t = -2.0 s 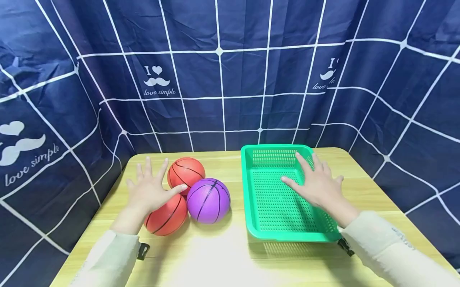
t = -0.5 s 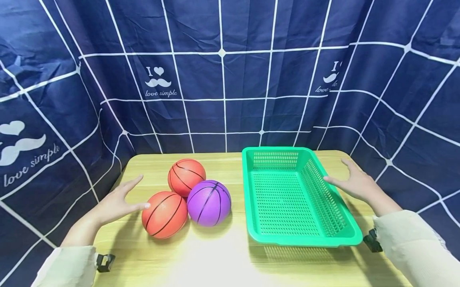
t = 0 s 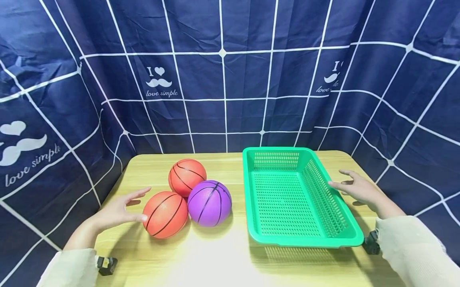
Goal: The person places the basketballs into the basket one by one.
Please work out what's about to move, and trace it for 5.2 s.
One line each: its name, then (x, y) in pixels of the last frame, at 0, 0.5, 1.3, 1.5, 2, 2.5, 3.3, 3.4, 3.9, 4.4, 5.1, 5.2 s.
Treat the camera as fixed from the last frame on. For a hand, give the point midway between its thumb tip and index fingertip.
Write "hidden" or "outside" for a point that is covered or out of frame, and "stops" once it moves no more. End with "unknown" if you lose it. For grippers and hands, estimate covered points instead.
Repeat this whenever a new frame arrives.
orange-red mini basketball: (165, 214) (165, 214) (165, 214) (164, 215) (158, 206) (159, 178) (208, 142) (215, 140) (251, 141) (281, 150) (292, 165) (290, 166)
left hand: (154, 204) (156, 211) (159, 211) (159, 212) (151, 203) (152, 176) (201, 137) (210, 135) (248, 136) (281, 146) (294, 159) (292, 160)

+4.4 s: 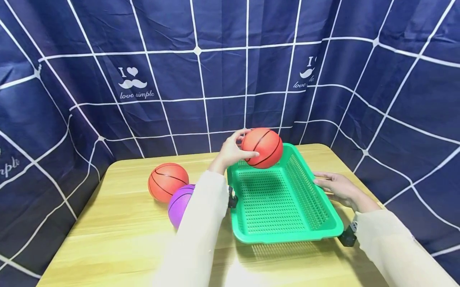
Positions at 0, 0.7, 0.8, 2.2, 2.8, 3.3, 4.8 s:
orange-red mini basketball: (262, 147) (274, 161) (273, 163) (271, 169) stops
left hand: (262, 143) (275, 155) (274, 157) (272, 154) (258, 132) (218, 129) (158, 176)

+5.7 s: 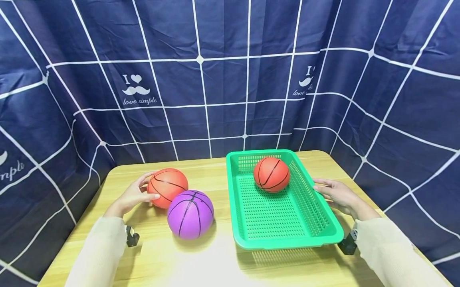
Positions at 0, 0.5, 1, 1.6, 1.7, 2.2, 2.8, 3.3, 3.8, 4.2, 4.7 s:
orange-red mini basketball: (168, 187) (160, 170) (177, 153) (224, 147) (230, 148) (269, 164) (293, 191) (295, 204) (297, 213) (296, 215) (292, 215)
left hand: (163, 185) (154, 169) (170, 153) (219, 144) (224, 145) (266, 157) (292, 181) (299, 193) (302, 203) (299, 205) (301, 200)

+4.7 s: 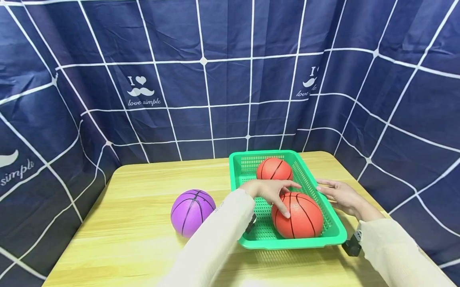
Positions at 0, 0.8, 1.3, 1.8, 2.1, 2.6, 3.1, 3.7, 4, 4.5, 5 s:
purple mini basketball: (193, 213) (193, 213) (193, 213) (193, 213) (193, 213) (191, 216) (193, 209) (198, 179) (214, 172) (243, 175) (253, 182)
left hand: (304, 201) (266, 167) (226, 167) (204, 180) (195, 193) (194, 206) (193, 200) (198, 173) (213, 165) (243, 167) (256, 174)

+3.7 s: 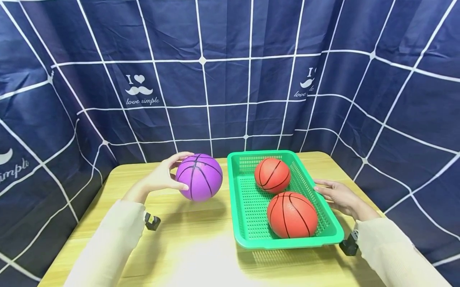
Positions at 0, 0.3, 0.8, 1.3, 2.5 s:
purple mini basketball: (199, 177) (215, 169) (245, 171) (255, 179) (258, 184)
left hand: (197, 172) (212, 164) (242, 166) (255, 173) (256, 180)

